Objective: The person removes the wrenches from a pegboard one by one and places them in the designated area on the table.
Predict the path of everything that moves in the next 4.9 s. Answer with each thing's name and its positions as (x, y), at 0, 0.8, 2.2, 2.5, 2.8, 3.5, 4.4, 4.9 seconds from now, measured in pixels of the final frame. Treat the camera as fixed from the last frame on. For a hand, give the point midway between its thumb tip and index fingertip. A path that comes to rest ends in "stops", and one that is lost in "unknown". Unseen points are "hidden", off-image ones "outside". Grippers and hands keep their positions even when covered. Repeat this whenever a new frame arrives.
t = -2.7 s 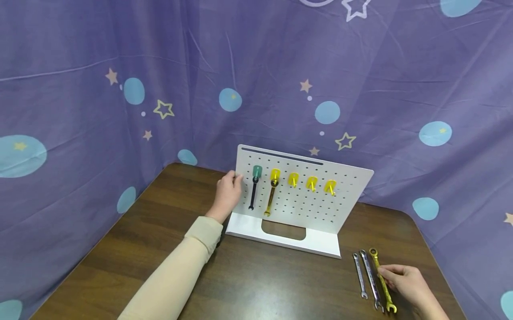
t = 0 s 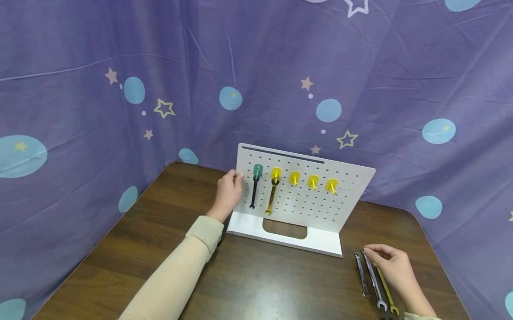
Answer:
right hand: (359, 248) (341, 242) (319, 235) (317, 234) (313, 232) (304, 229) (292, 222) (285, 215)

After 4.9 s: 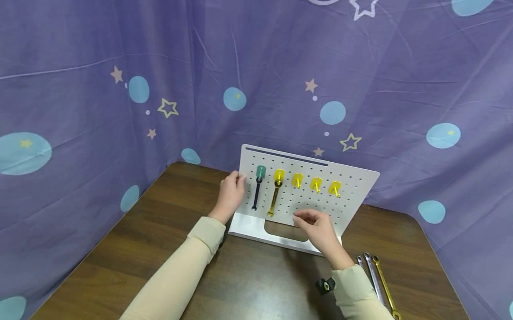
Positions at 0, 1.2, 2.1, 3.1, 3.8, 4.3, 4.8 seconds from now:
gold combination wrench: (275, 198) (275, 198) (273, 203) (274, 212) (289, 220) (330, 243) (348, 251)
right hand: (287, 217) (274, 201) (267, 199) (268, 204) (283, 215) (324, 235) (342, 243)

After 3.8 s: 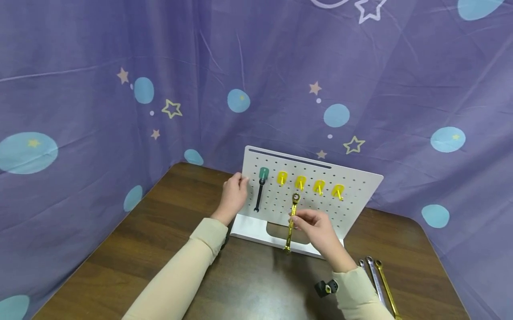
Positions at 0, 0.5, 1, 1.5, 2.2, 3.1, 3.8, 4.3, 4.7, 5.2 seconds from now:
gold combination wrench: (292, 222) (333, 245) (351, 254) (358, 261) (365, 267) (391, 285) (400, 290) stops
right hand: (285, 217) (326, 237) (345, 246) (352, 252) (359, 257) (382, 272) (389, 280) (389, 279) (389, 264) (351, 245)

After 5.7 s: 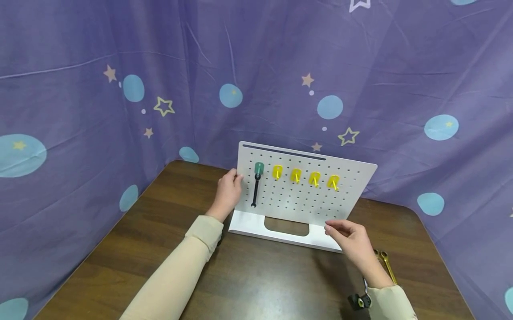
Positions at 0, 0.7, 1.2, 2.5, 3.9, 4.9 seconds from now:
purple combination wrench: (256, 191) (256, 191) (256, 191) (254, 197) (256, 202) (264, 209)
right hand: (320, 225) (291, 216) (274, 210) (247, 195) (247, 197) (255, 204)

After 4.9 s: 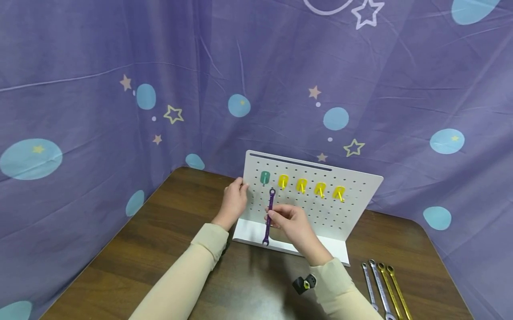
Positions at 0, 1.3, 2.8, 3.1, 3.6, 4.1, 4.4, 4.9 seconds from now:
purple combination wrench: (269, 217) (284, 224) (305, 236) (309, 238) (317, 241) (325, 245) (332, 247) (342, 253)
right hand: (260, 211) (276, 220) (297, 232) (301, 233) (309, 236) (318, 241) (324, 242) (336, 248)

